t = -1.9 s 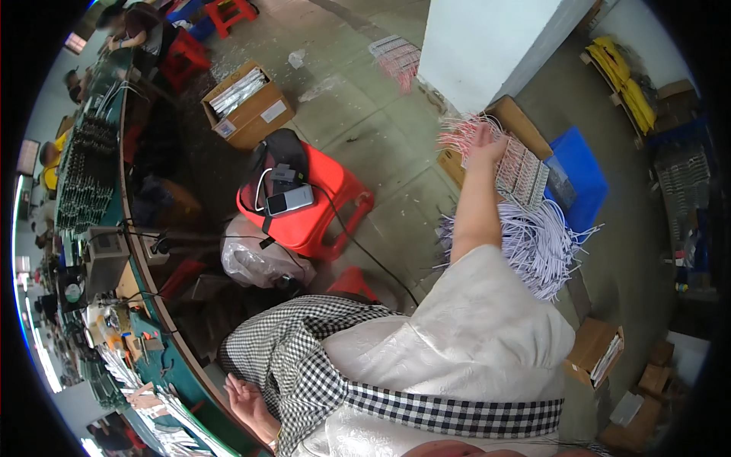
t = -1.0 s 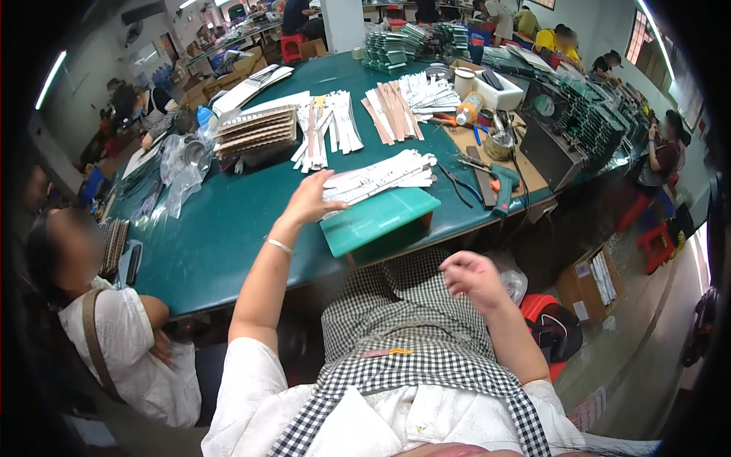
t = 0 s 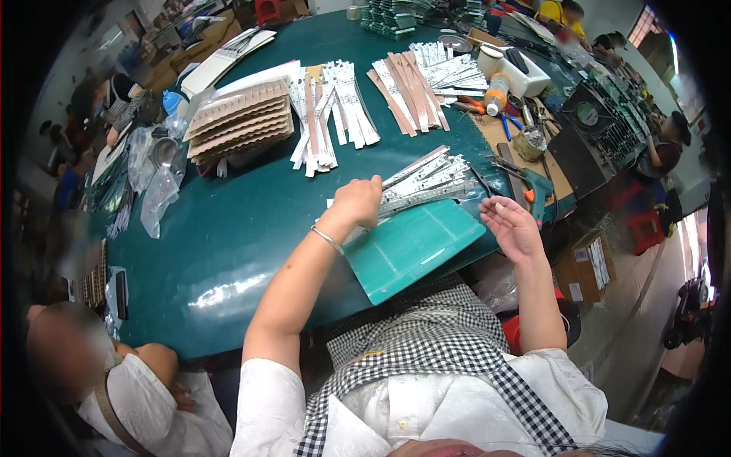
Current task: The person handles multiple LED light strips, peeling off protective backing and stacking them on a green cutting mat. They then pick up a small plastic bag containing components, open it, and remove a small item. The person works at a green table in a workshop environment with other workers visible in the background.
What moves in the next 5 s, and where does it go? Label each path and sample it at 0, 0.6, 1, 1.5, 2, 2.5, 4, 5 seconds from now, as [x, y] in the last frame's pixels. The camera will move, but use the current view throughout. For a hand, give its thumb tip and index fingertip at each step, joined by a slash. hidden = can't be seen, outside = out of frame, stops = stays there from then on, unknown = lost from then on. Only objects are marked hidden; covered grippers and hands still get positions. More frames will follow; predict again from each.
bundle of white LED strips: [402, 190] [407, 182] [412, 177] [397, 184] [364, 158] [379, 163] [448, 91] [460, 96]
left hand: [370, 222]/[370, 191] [360, 215]/[357, 184] [377, 216]/[366, 187] [379, 216]/[370, 185] [358, 202]/[343, 167] [365, 203]/[356, 170] [464, 106]/[440, 92] [470, 94]/[435, 84]
right hand: [498, 204]/[490, 200] [460, 190]/[445, 184] [442, 200]/[429, 185] [435, 211]/[420, 191] [416, 200]/[398, 173] [422, 183]/[418, 177] [543, 241]/[546, 234] [648, 227]/[648, 218]

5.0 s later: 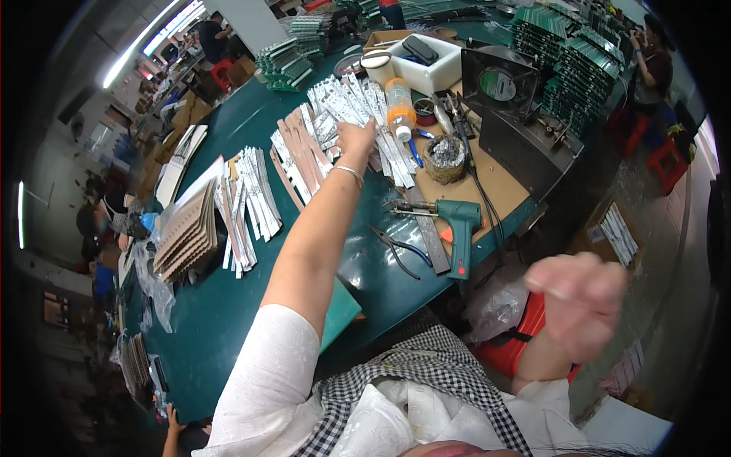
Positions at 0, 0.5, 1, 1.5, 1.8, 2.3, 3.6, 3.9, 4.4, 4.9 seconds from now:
clear bag of small metal parts: hidden hidden hidden hidden hidden hidden [198, 298] [195, 318] [201, 322] [208, 335]
left hand: [374, 120]/[338, 126] [380, 143]/[354, 132] [250, 251]/[246, 239] [200, 255]/[209, 252] [196, 253]/[208, 248] [181, 248]/[195, 242] [205, 243]/[219, 248] [214, 245]/[219, 243] [222, 307]/[203, 291] [236, 334]/[225, 315]

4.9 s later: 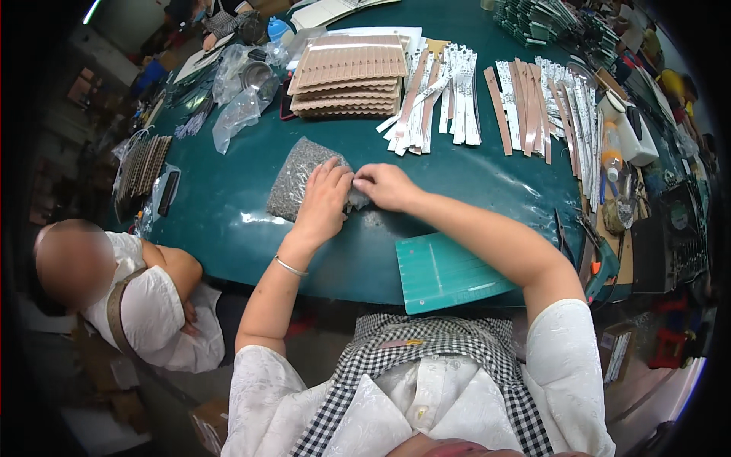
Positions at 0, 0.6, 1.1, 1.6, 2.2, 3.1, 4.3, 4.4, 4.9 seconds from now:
clear bag of small metal parts: [304, 183] [320, 184] [390, 245] [405, 242] [413, 249] [423, 237] [435, 225] [435, 227] [442, 224]
thin rubber band: hidden hidden hidden hidden hidden [495, 174] hidden hidden [510, 248]
left hand: [343, 204]/[352, 176] [346, 208]/[357, 192] [389, 196]/[390, 189] [424, 199]/[413, 191] [438, 206]/[429, 199] [441, 199]/[446, 196] [478, 240]/[503, 221] [483, 243]/[506, 225] [482, 260]/[494, 245]
right hand: [357, 183]/[357, 181] [360, 203]/[359, 207] [401, 202]/[401, 179] [424, 176]/[427, 170] [440, 192]/[441, 184] [550, 156]/[539, 166] [505, 238]/[516, 205] [502, 240]/[514, 209] [539, 242]/[538, 236]

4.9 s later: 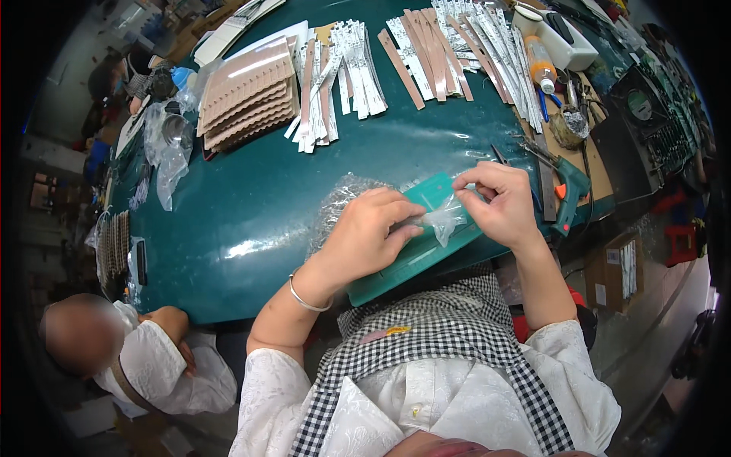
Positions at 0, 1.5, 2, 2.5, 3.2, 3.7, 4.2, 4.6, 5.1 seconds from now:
clear bag of small metal parts: [348, 211] [357, 193] [354, 197] [359, 201] [221, 195] [246, 212] [249, 204] [239, 189] [244, 184]
thin rubber band: [439, 208] [436, 211] [412, 201] [469, 176] hidden hidden hidden hidden hidden
left hand: [411, 231]/[416, 212] [406, 226]/[404, 201] [404, 200]/[401, 197] [396, 223]/[402, 208] [170, 183]/[184, 175] [294, 238]/[270, 206] [287, 233]/[238, 191] [285, 207]/[242, 170] [311, 217]/[271, 172]
right hand: [471, 191]/[466, 185] [470, 199]/[463, 200] [444, 228]/[442, 225] [530, 123]/[523, 131] [498, 217]/[496, 206] [413, 221]/[400, 210] [308, 196]/[293, 192] [291, 195]/[277, 188] [342, 174]/[327, 176]

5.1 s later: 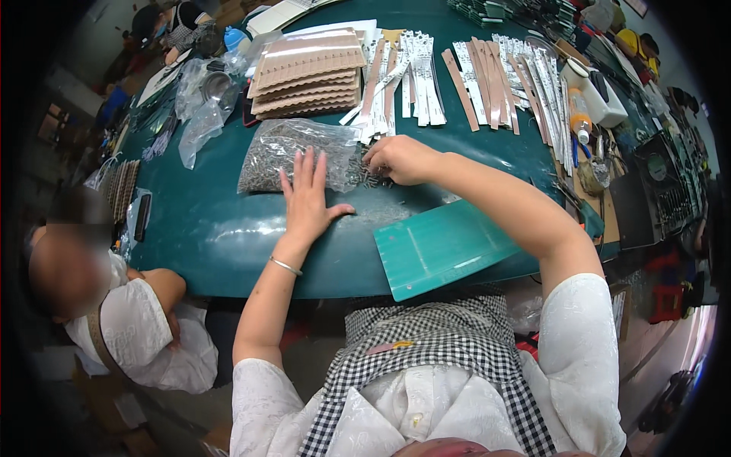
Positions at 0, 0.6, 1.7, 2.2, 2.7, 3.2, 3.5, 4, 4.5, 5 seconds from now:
green cutting mat: [445, 247] [446, 247] [685, 276] [650, 217] [646, 214] [642, 212] [640, 210] [640, 210] [640, 210] hidden
left hand: [349, 209]/[322, 154] [407, 199]/[409, 182] [432, 216]/[438, 204] [434, 236]/[440, 224] [432, 234]/[438, 222] [430, 227]/[434, 215] [432, 213]/[432, 202] [445, 215]/[448, 200] [441, 239]/[449, 223] [450, 269]/[454, 244]
right hand: [390, 173]/[375, 172] [503, 222]/[509, 223] [671, 320]/[665, 324] [651, 249]/[648, 250] [645, 231]/[637, 228] [546, 330]/[546, 326] [532, 347]/[533, 347] [520, 456]/outside [469, 251]/[469, 240] [475, 241]/[476, 235]

